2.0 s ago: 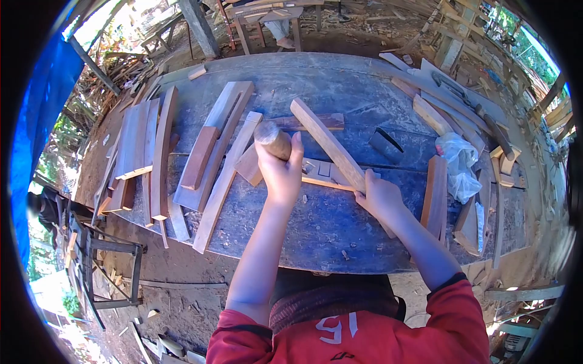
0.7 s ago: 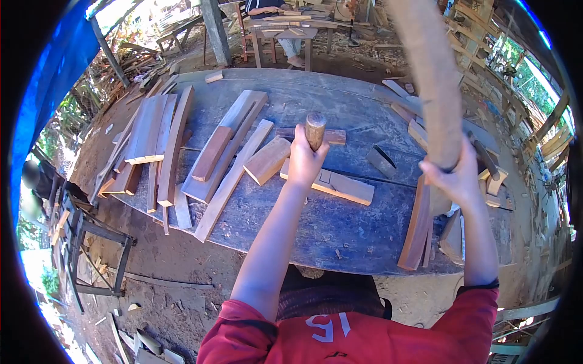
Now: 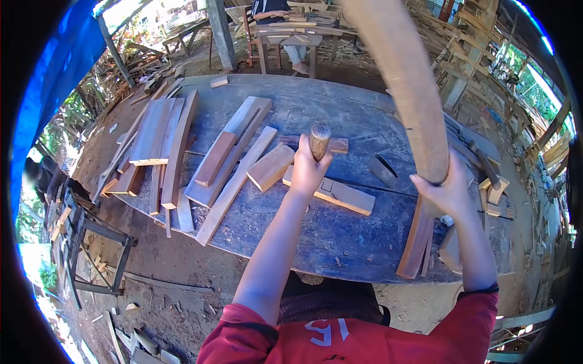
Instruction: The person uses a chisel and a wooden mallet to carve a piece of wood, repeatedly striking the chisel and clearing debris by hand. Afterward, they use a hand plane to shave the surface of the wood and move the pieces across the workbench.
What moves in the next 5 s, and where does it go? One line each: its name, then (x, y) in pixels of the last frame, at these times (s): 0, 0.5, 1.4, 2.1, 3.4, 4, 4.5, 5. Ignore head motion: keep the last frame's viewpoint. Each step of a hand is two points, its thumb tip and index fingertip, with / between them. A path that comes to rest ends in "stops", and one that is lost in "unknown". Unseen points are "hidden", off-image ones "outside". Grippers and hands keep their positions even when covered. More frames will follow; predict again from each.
wooden-handled chisel: (318, 148) (312, 149) (313, 151) (308, 152) (276, 188) (266, 181) (270, 167) (283, 154)
long wooden mallet stick: (414, 100) (351, 133) (424, 107) (351, 172) stops
left hand: (329, 150)/(314, 142) (325, 150)/(312, 140) (325, 151)/(311, 142) (321, 151)/(308, 142) (287, 179)/(277, 180) (262, 180)/(245, 169) (270, 161)/(255, 154) (294, 154)/(281, 143)
right hand: (415, 175)/(435, 148) (400, 200)/(411, 168) (403, 179)/(427, 153) (362, 197)/(377, 194) (361, 204)/(373, 195) stops

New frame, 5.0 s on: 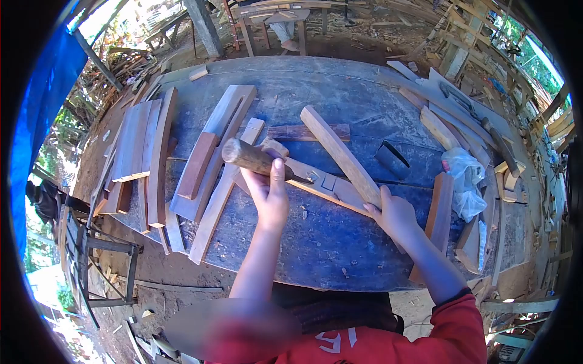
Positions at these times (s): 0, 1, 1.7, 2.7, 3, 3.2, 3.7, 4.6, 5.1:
wooden-handled chisel: (264, 165) (248, 158) (259, 149) (265, 159) (262, 164) (260, 166) (265, 163) (299, 126) (289, 126)
short wood piece with mortise marks: (324, 184) (326, 177) (329, 176) (332, 191) (333, 185) stops
left hand: (277, 162)/(259, 149) (231, 138)/(241, 147) (257, 128)/(259, 137) (266, 151)/(263, 153) (261, 156)/(247, 155) (258, 159)/(246, 158) (266, 160)/(258, 157) (311, 115)/(295, 111) (298, 111)/(288, 118)

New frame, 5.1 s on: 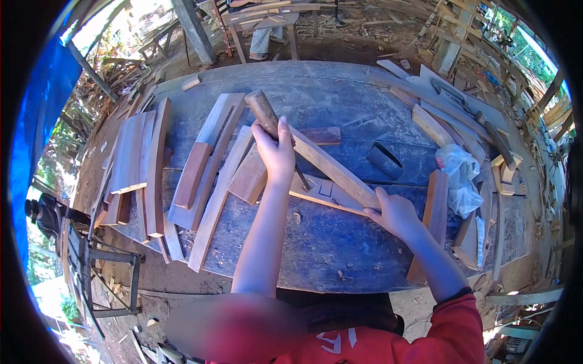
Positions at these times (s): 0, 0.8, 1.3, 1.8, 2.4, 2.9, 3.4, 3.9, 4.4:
wooden-handled chisel: (276, 134) (288, 162) (287, 173) (303, 169) (288, 180) (294, 180) (297, 181) (300, 179) (323, 181)
long wooden mallet stick: (339, 176) (356, 182) (356, 183) (359, 185) (356, 181) (356, 181) (356, 181) (356, 181) (369, 191)
short wood piece with mortise marks: (325, 191) (334, 219) (336, 221) (336, 220) (338, 218) (338, 218) (338, 218) (338, 218) (340, 225)
left hand: (284, 119)/(275, 126) (292, 166)/(279, 154) (299, 153)/(287, 155) (298, 149)/(303, 152) (239, 169)/(287, 163) (248, 171)/(295, 163) (255, 177)/(299, 166) (258, 172)/(301, 161) (349, 173)/(330, 164)
right hand: (368, 211)/(380, 197) (379, 223)/(395, 201) stops

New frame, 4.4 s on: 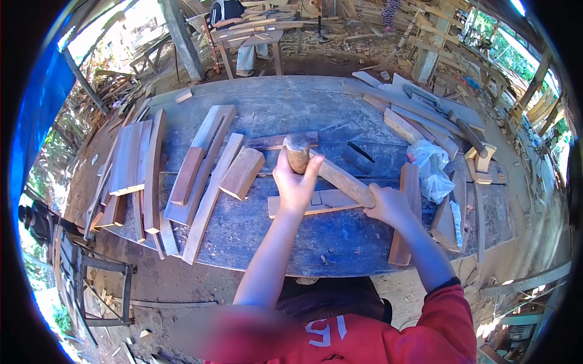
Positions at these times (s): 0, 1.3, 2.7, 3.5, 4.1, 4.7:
wooden-handled chisel: (298, 162) (328, 170) (317, 167) stops
long wooden mallet stick: (343, 180) (381, 165) (402, 141) (372, 160) (471, 131) (399, 147)
left hand: (318, 154)/(304, 150) (341, 166)/(328, 160) (329, 160)/(316, 161) (334, 167)/(320, 161) stops
right hand: (366, 211)/(374, 192) (424, 238)/(438, 205) (417, 236)/(434, 205) (416, 244)/(430, 209) (420, 232)/(435, 210) (421, 247)/(435, 215)

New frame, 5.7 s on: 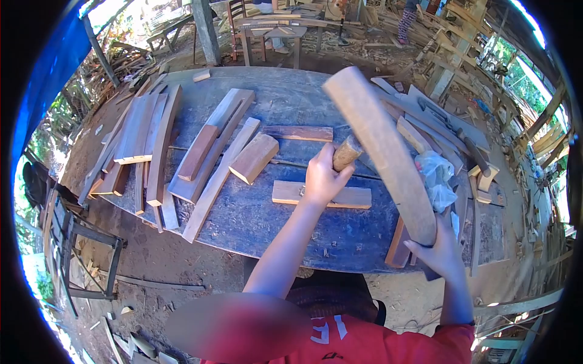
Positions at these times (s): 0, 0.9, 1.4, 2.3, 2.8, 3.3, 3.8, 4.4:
long wooden mallet stick: (390, 162) (405, 154) (394, 157) (448, 141) (498, 135) (428, 146) (386, 179) (379, 187)
right hand: (417, 235)/(434, 209) (417, 243)/(433, 218) (410, 250)/(425, 223) (414, 238)/(437, 212) (440, 228)/(457, 208) (414, 226)/(432, 204) (390, 222)/(406, 210) (384, 222)/(399, 209)

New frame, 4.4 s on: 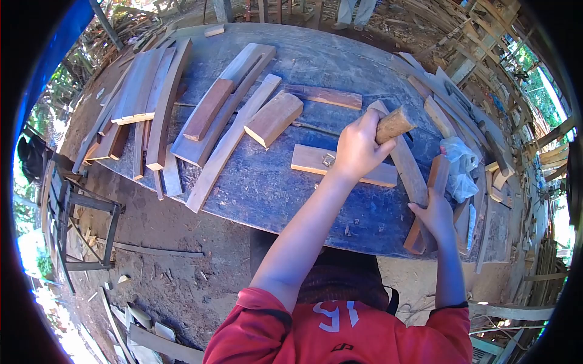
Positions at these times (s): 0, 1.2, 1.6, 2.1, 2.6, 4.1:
wooden-handled chisel: (380, 133) (388, 157) (384, 174) (383, 170) (381, 161) (365, 133)
left hand: (392, 137)/(381, 122) (334, 178)/(318, 142) (333, 175)/(318, 143) (332, 173)/(317, 142) (332, 170)/(316, 143) (393, 139)/(384, 119)
right hand: (413, 206)/(428, 194) (423, 149)/(424, 141) (418, 180)/(420, 173) (428, 168)/(428, 166) (429, 156)/(429, 157) (345, 138)/(370, 80)

